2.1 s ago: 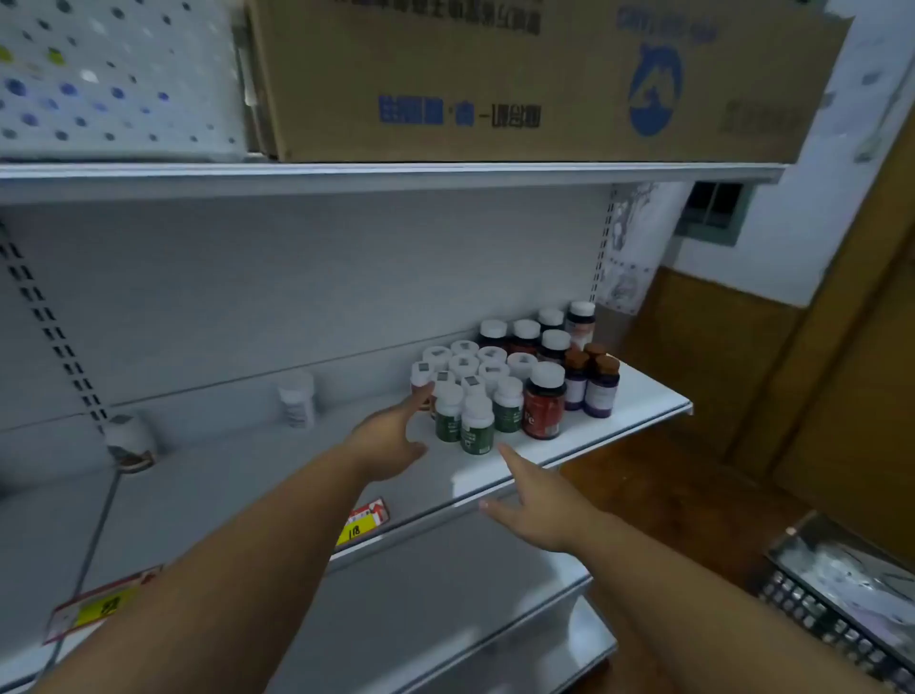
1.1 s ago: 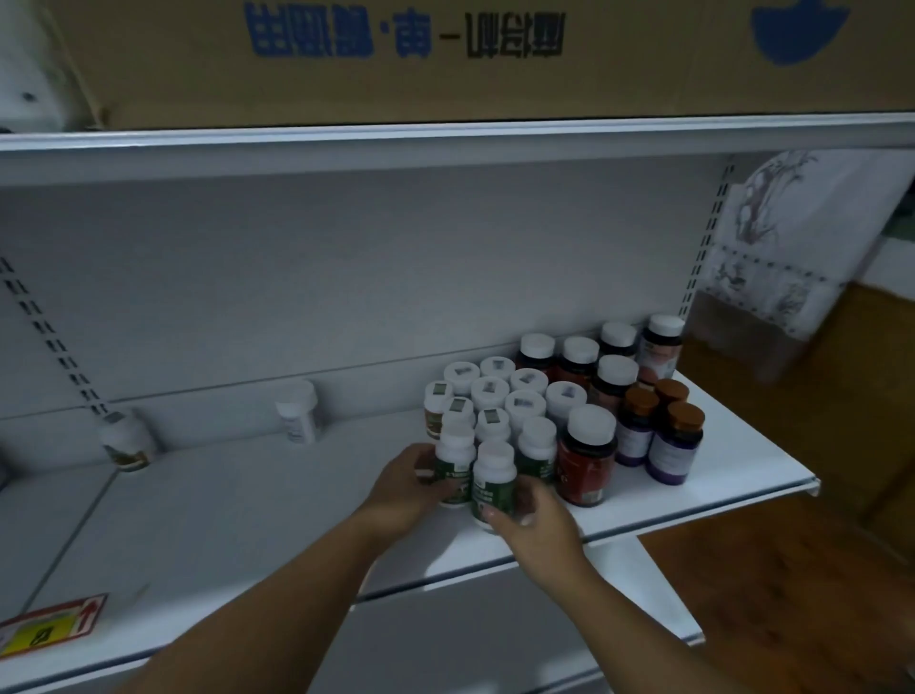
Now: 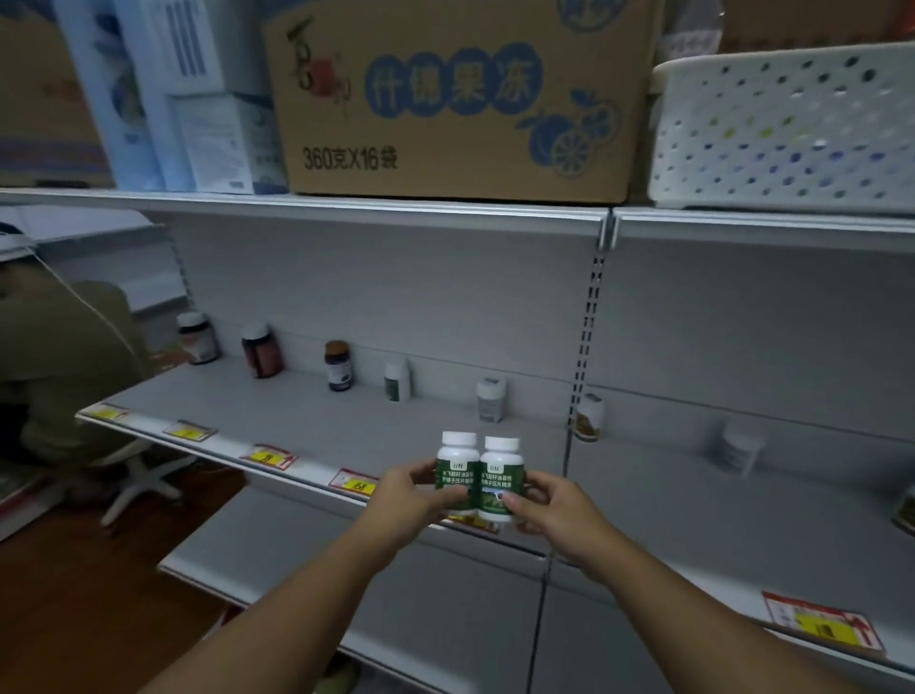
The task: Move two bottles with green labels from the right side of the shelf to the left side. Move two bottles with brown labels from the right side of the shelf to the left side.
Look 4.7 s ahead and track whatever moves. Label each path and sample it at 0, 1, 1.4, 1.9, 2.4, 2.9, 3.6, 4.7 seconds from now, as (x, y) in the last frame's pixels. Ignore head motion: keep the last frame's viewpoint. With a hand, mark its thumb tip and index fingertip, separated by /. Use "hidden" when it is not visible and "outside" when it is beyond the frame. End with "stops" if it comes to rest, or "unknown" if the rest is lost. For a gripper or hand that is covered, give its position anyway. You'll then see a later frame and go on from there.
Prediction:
small white bottle with green label: (457, 472) (376, 397) (384, 392) stops
small white bottle with green label: (500, 478) (417, 399) (418, 384) stops
small white bottle with brown label: outside outside outside outside outside outside outside (617, 459)
small white bottle with brown label: outside outside outside outside outside outside outside (676, 459)
left hand: (466, 493)/(462, 467) (375, 405)/(375, 394) (382, 393)/(383, 389) (380, 369)/(385, 336) (619, 479)/(633, 430) (896, 572)/(914, 525) outside (621, 440)/(623, 425)
right hand: (500, 497)/(496, 481) (412, 409)/(424, 402) (406, 391)/(426, 380) (410, 412)/(431, 382) (617, 558)/(642, 497) outside outside (680, 432)/(675, 424)

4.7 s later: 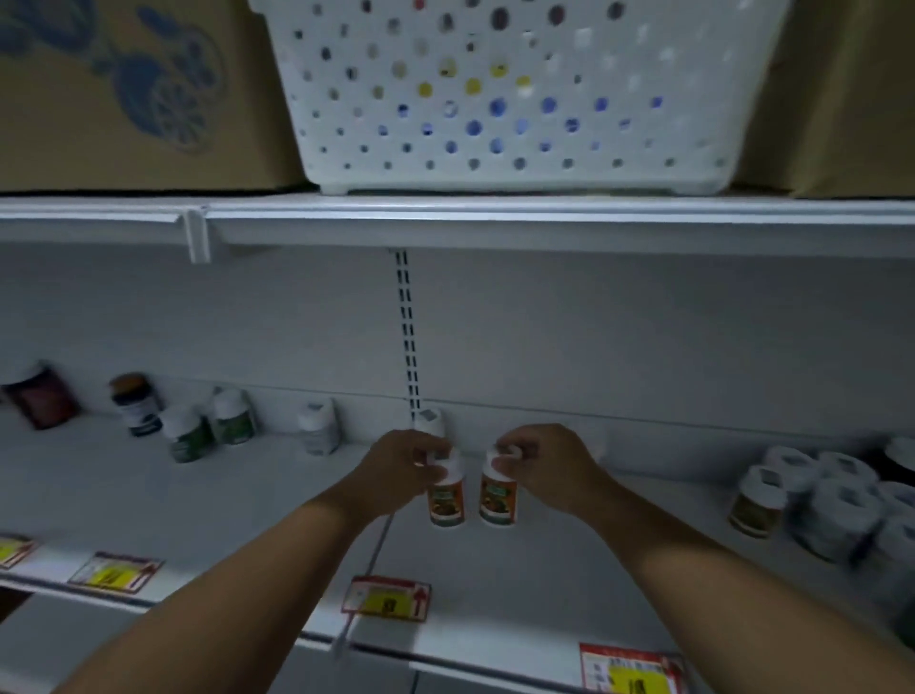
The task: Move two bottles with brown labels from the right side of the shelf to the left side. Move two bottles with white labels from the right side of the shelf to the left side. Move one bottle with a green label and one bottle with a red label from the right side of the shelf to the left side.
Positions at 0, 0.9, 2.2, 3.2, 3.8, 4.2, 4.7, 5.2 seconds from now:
small white bottle with brown label: (445, 489) (416, 450) stops
small white bottle with brown label: (499, 486) (460, 433) stops
small white bottle with brown label: (756, 501) (756, 501) (743, 509) (517, 478) (474, 452) (455, 458) stops
white bottle with white and gold label: (836, 519) (836, 519) (817, 507) (625, 460) (626, 451) stops
left hand: (436, 472)/(443, 452) (433, 425)/(435, 400) (775, 526)/(749, 492) (540, 493)/(520, 465) (490, 458)/(476, 430) (430, 469)/(439, 473) (640, 471)/(647, 440) (814, 524)/(786, 476)
right hand: (495, 459)/(496, 446) (469, 451)/(482, 419) (806, 497)/(813, 472) (631, 461)/(632, 446) (464, 472)/(490, 455) (441, 470)/(462, 458) (634, 510)/(645, 470) (901, 541)/(896, 514)

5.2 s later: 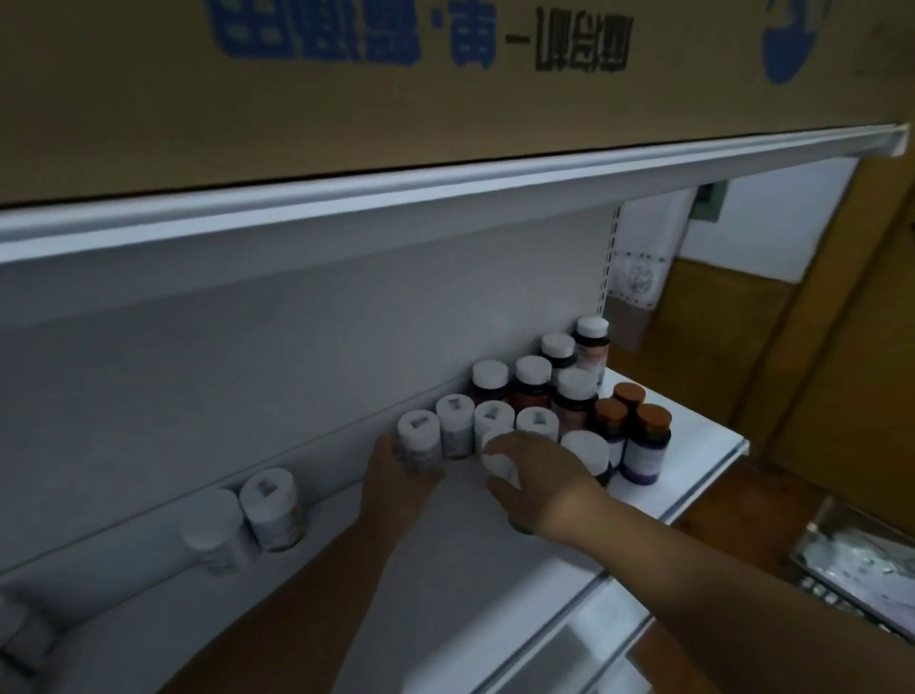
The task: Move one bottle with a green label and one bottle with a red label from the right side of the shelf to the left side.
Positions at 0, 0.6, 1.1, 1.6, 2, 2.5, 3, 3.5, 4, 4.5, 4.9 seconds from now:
small white bottle with green label: (526, 501) (526, 501) (526, 501) (526, 501) (526, 501) (526, 501) (526, 501) (514, 502) outside outside outside
large red-label bottle with white cap: (586, 458) (586, 458) (586, 458) (586, 458) (586, 458) (586, 458) (586, 458) (577, 490) outside hidden outside
white bottle with white and gold label: (419, 439) (356, 495) (246, 589) (148, 641) (207, 583) (218, 574) stops
white bottle with white and gold label: (455, 425) (453, 428) (435, 431) (298, 495) (281, 528) (281, 548) (283, 536) stops
left hand: (446, 472)/(419, 439) (341, 473)/(379, 472) (223, 586)/(288, 555) (103, 674)/(150, 585) (206, 608)/(181, 559) (236, 596)/(215, 553) (515, 543)/(499, 499) (534, 520)/(515, 500) outside outside outside
right hand: (482, 468)/(480, 442) (453, 418)/(448, 400) (432, 430)/(422, 399) (274, 466)/(287, 451) (250, 534)/(270, 499) (259, 574)/(286, 515) (573, 536)/(584, 535) (553, 519)/(576, 477) outside/(170, 651) outside outside

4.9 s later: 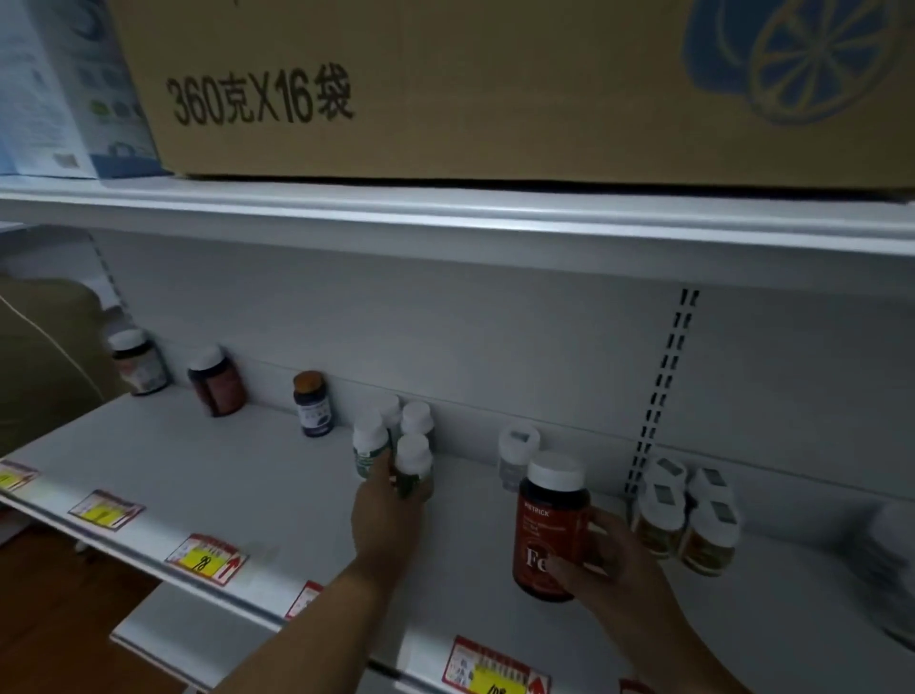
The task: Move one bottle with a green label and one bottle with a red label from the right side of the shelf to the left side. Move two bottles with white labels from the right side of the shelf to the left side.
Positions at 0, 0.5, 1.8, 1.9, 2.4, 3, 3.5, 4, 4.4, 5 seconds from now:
large red-label bottle with white cap: (550, 527) (412, 468) (239, 386) stops
left hand: (423, 478)/(410, 458) (371, 438)/(375, 455) (173, 395)/(194, 348) (199, 389)/(220, 343) (492, 512)/(517, 437) outside outside outside outside outside
right hand: (544, 566)/(562, 516) (406, 510)/(426, 461) (181, 445)/(213, 399) (188, 461)/(218, 412) (475, 678)/(506, 559) outside outside outside outside outside

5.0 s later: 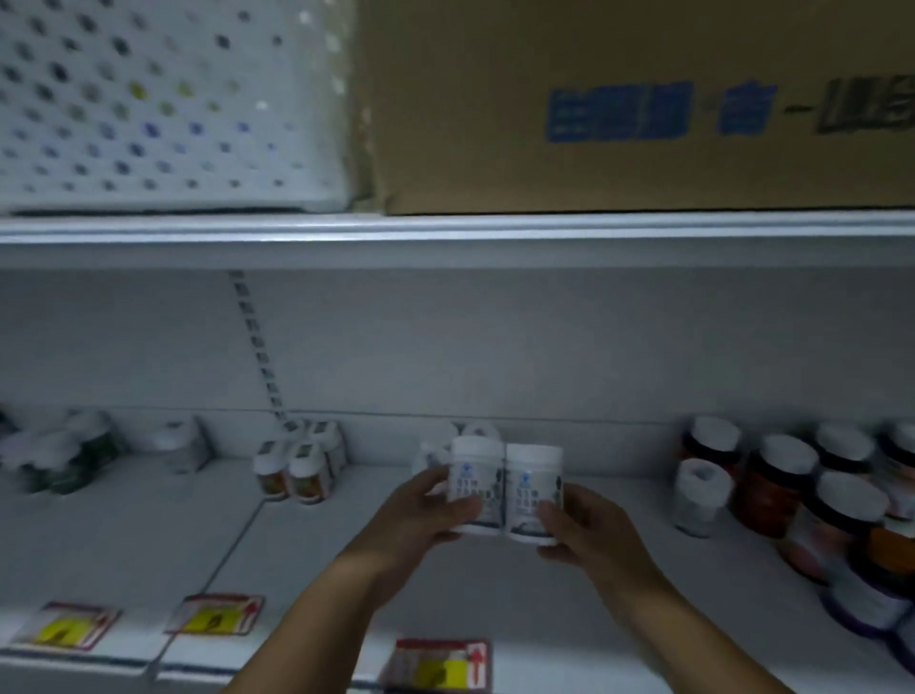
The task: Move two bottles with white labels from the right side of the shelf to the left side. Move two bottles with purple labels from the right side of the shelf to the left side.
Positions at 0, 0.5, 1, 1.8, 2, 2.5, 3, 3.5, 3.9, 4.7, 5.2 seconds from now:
white bottle with white and blue label: (476, 485) (121, 513) (141, 471) hidden hidden hidden hidden hidden hidden (149, 468) (149, 468)
white bottle with white and blue label: (533, 492) (170, 500) (189, 463) (206, 443) stops
purple bottle with orange cap: (868, 579) (868, 579) (868, 579) (868, 579) (868, 579) (868, 579) (866, 580) (851, 588) (663, 527) outside outside
purple bottle with orange cap: outside outside outside outside outside outside outside outside (735, 556) outside outside
left hand: (485, 506)/(479, 474) (89, 547)/(125, 501) (130, 481)/(135, 462) (96, 458)/(178, 396) (186, 457)/(254, 397) (549, 510)/(564, 451) (873, 635)/(885, 603) (874, 627)/(866, 592) (669, 548)/(681, 542) outside outside
right hand: (536, 505)/(531, 496) (170, 508)/(171, 493) (171, 468)/(199, 478) (140, 504)/(184, 446) (226, 522)/(254, 452) (555, 592)/(574, 509) outside (903, 660)/outside (728, 577)/(716, 550) outside/(5, 547) outside

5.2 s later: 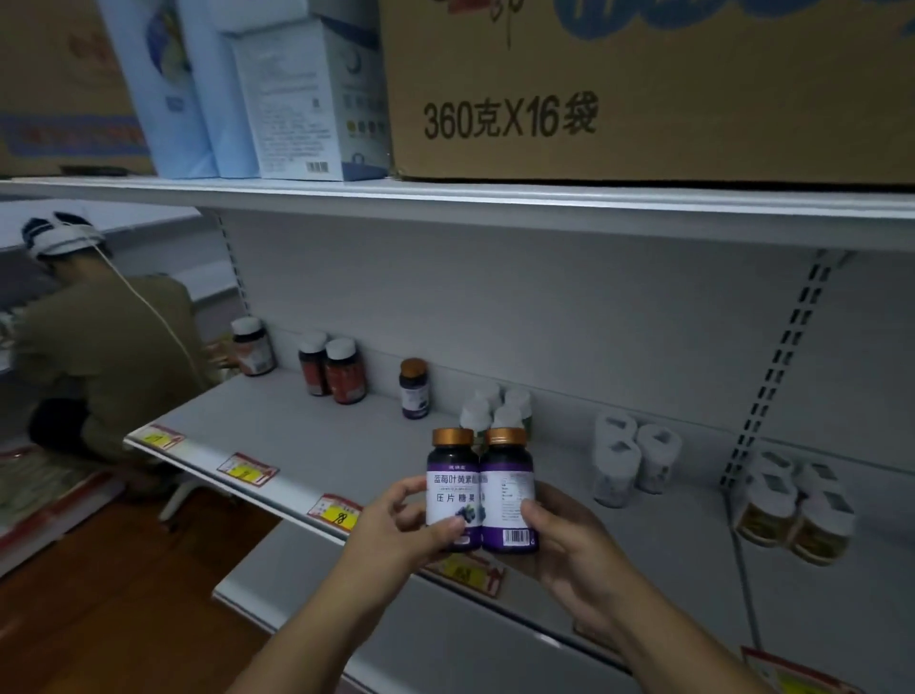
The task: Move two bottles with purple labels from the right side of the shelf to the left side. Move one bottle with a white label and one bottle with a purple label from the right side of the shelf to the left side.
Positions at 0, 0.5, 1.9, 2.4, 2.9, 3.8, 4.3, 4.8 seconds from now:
purple bottle with orange cap: (453, 488) (377, 414) (393, 400) hidden hidden hidden hidden hidden
purple bottle with orange cap: (508, 489) (417, 412) (426, 392) (397, 384) hidden hidden hidden hidden
left hand: (461, 526)/(446, 483) (383, 438)/(376, 411) (391, 417)/(396, 397) (386, 396)/(403, 370) outside/(895, 626) outside outside outside
right hand: (511, 514)/(491, 487) (406, 422)/(403, 409) (420, 409)/(436, 412) (435, 468)/(452, 411) outside unknown

